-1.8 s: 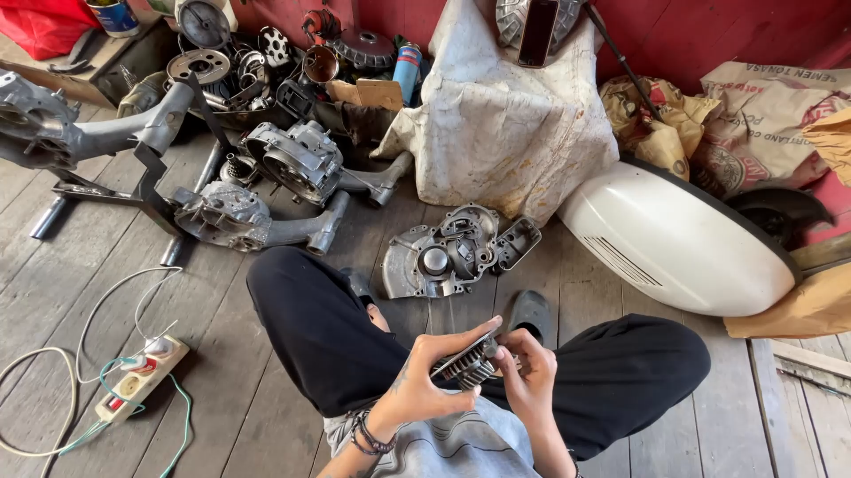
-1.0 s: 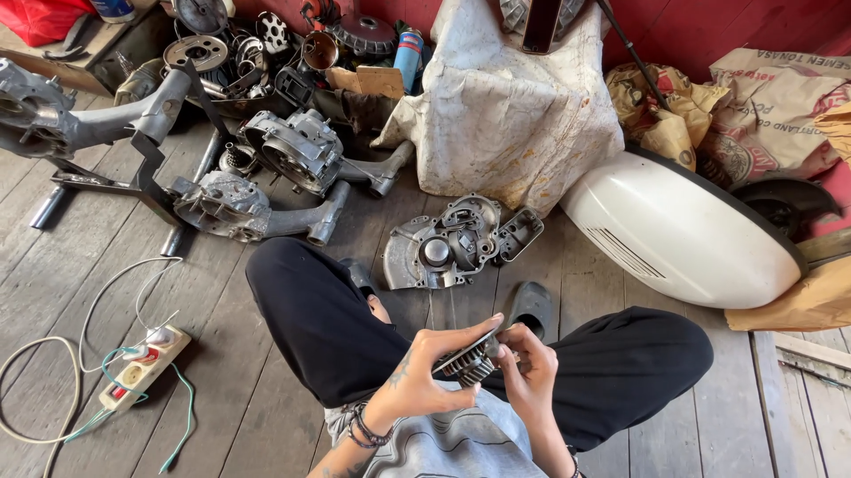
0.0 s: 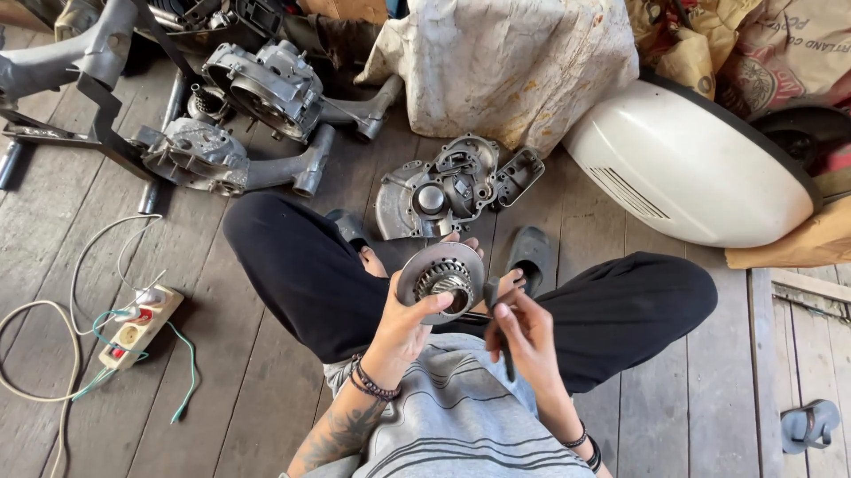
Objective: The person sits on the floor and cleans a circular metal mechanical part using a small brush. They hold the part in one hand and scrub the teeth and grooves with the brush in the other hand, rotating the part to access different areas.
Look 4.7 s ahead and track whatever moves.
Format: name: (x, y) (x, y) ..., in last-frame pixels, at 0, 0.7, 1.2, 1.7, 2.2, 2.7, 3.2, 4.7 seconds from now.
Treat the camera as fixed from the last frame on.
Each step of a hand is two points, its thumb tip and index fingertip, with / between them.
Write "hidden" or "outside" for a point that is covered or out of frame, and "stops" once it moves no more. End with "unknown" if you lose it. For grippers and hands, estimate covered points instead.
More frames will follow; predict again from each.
round metal clutch gear with disc: (443, 283) (448, 280) (443, 274) (451, 284) (445, 283) (475, 320) (481, 331) (523, 300)
small dark brush: (503, 335) (492, 308) (483, 323) (479, 332) (476, 338) (527, 312) (522, 295) (585, 333)
left hand: (456, 298)/(461, 251) (400, 291)/(456, 221) (357, 262)/(439, 212) (378, 277)/(454, 227) (389, 279)/(451, 228) (446, 305)/(513, 269) (494, 326)/(512, 279) (500, 256)/(545, 256)
right hand: (499, 306)/(489, 321) (487, 298)/(487, 308) (466, 314)/(468, 318) (459, 332)/(462, 325) (456, 337)/(459, 327) (488, 315)/(495, 313) (496, 309)/(505, 302) (567, 328)/(570, 321)

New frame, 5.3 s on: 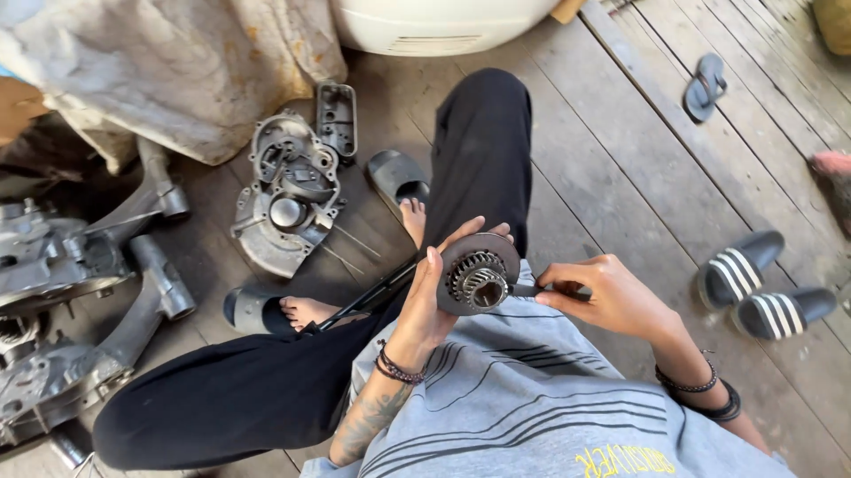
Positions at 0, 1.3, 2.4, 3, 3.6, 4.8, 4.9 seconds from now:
round metal clutch gear with disc: (479, 275) (517, 296) (513, 287) (512, 285) (505, 288) (503, 290) (498, 292)
small dark brush: (558, 289) (612, 263) (603, 266) (603, 261) (603, 252) (585, 248) (594, 246)
left hand: (428, 249)/(481, 219) (495, 265)/(534, 270) (484, 256)/(526, 253) (480, 256)/(521, 249) (459, 252)/(519, 250) (460, 258)/(508, 257) (455, 257)/(505, 256)
right hand: (542, 299)/(543, 296) (567, 279)/(584, 276) (568, 282)/(584, 275) (565, 282)/(585, 276) (568, 270)/(581, 259) (544, 255)/(563, 258) (553, 253)/(568, 256)

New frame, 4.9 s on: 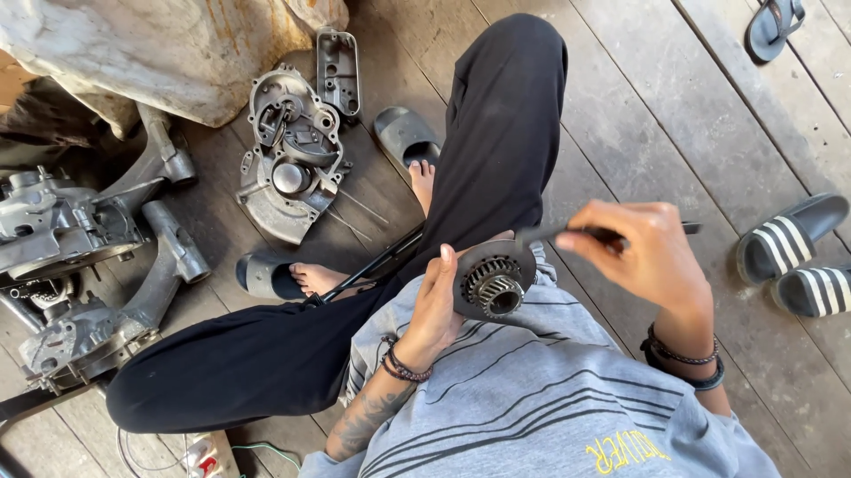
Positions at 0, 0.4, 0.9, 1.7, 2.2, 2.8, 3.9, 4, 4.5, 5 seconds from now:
round metal clutch gear with disc: (493, 280) (499, 279) (497, 277) (491, 279) (493, 278) (486, 266) (485, 248) (479, 252) (471, 260) (455, 267)
small dark brush: (605, 234) (593, 236) (586, 226) (591, 227) (590, 221) (568, 229) (554, 216) (573, 205) (540, 231) (554, 233)
left hand: (446, 243)/(505, 239) (455, 245)/(500, 241) (455, 243)/(492, 238) (441, 238)/(500, 241) (437, 242)/(479, 242) (433, 228)/(489, 231) (436, 214)/(464, 226) (437, 214)/(469, 242) (454, 212)/(475, 214) (421, 236)/(467, 228)
right hand: (556, 240)/(574, 243) (546, 239)/(553, 243) (547, 227)/(553, 230) (547, 232)/(565, 231) (544, 224)/(565, 225) (535, 234)/(554, 241) (516, 222)/(531, 223) (534, 206)/(554, 213) (504, 229)/(516, 238) (519, 230)/(529, 237)

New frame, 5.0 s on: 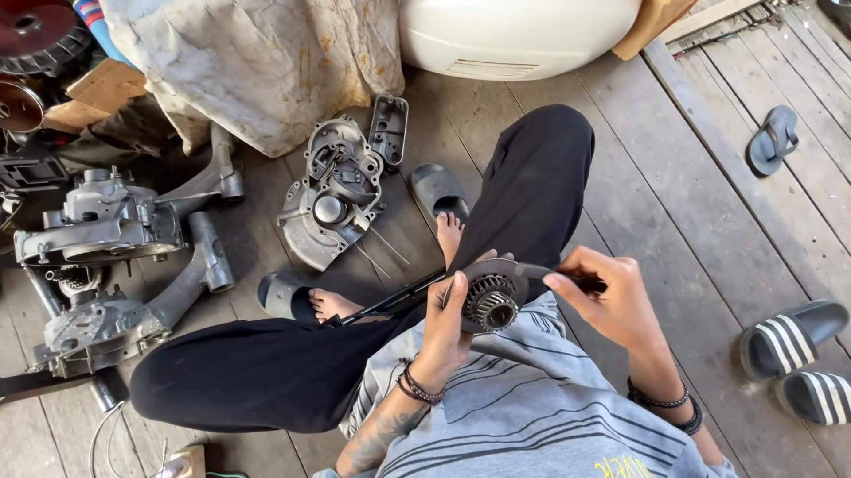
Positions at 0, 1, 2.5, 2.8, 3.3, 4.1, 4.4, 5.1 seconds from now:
round metal clutch gear with disc: (491, 297) (481, 298) (486, 307) (495, 310) (509, 312) stops
left hand: (465, 265)/(504, 266) (438, 272)/(481, 261) (441, 278)/(488, 263) (463, 285)/(509, 277) (454, 288)/(523, 275) (461, 285)/(525, 267) (455, 286)/(524, 267) (459, 287)/(533, 276)
right hand: (549, 275)/(557, 283) (539, 288)/(542, 290) (536, 314)/(559, 297) (549, 303)/(570, 289) (545, 278)/(569, 274) (528, 282)/(555, 277) (523, 286)/(552, 279) (514, 295)/(544, 285)

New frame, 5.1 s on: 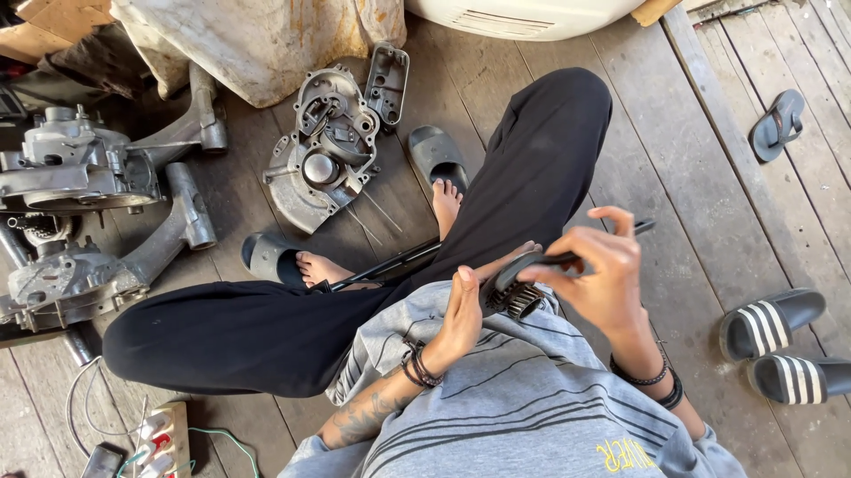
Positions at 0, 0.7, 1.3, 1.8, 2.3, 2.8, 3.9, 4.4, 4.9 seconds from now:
round metal clutch gear with disc: (513, 287) (509, 281) (477, 265) (514, 264) (544, 238) (546, 238) (537, 234) (529, 233) (503, 273)
small dark brush: (572, 255) (562, 259) (549, 250) (577, 249) (609, 249) (609, 250) (597, 245) (590, 244) (567, 256)
left hand: (459, 259)/(537, 252) (459, 256)/(528, 240) (436, 213)/(460, 243) (478, 267)/(472, 236) (475, 262)/(499, 230) (474, 257)/(509, 236) (498, 283)/(533, 268) (463, 274)/(511, 263) (419, 255)/(460, 231)
right hand: (515, 271)/(547, 263) (507, 276)/(537, 266) (525, 280)/(524, 255) (555, 250)/(548, 253) (587, 241)/(579, 241) (592, 237)/(580, 241) (577, 233)/(570, 237) (569, 237)/(563, 235) (540, 260)/(536, 263)

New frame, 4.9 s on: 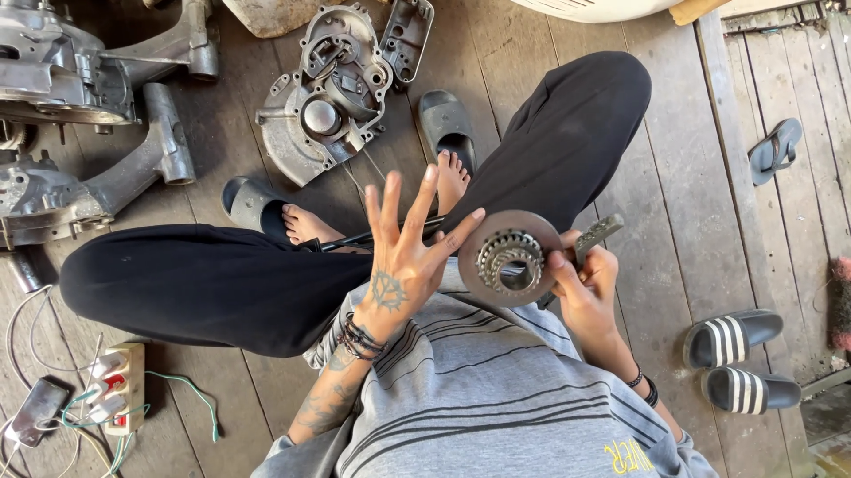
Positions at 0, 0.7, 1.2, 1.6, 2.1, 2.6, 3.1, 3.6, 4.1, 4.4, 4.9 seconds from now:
round metal clutch gear with disc: (511, 259) (455, 223) (434, 237) (409, 247) (401, 247) (403, 274) (420, 275) (419, 276) (402, 286) (375, 302) (366, 335)
small dark brush: (580, 251) (515, 189) (493, 215) (483, 214) (455, 202) (481, 184) (467, 200) (494, 193) (458, 214) (429, 218) (418, 232)
left hand: (434, 228)/(483, 210) (415, 232)/(421, 228) (446, 263)/(426, 229) (434, 274)/(398, 232) (435, 273)/(384, 211) (438, 295)/(405, 246) (452, 299)/(420, 232) (454, 310)/(416, 236) (440, 323)/(401, 253) (409, 334)/(364, 252) (399, 364)/(362, 295)
right hand: (552, 251)/(546, 254) (488, 196)/(496, 206) (471, 228)/(479, 228) (494, 215)/(479, 173) (467, 215)/(467, 183) (469, 210)/(489, 159) (452, 234)/(479, 172) (479, 201)/(499, 188) (451, 226)/(462, 212) (425, 224)/(436, 216) (409, 242)/(411, 231)

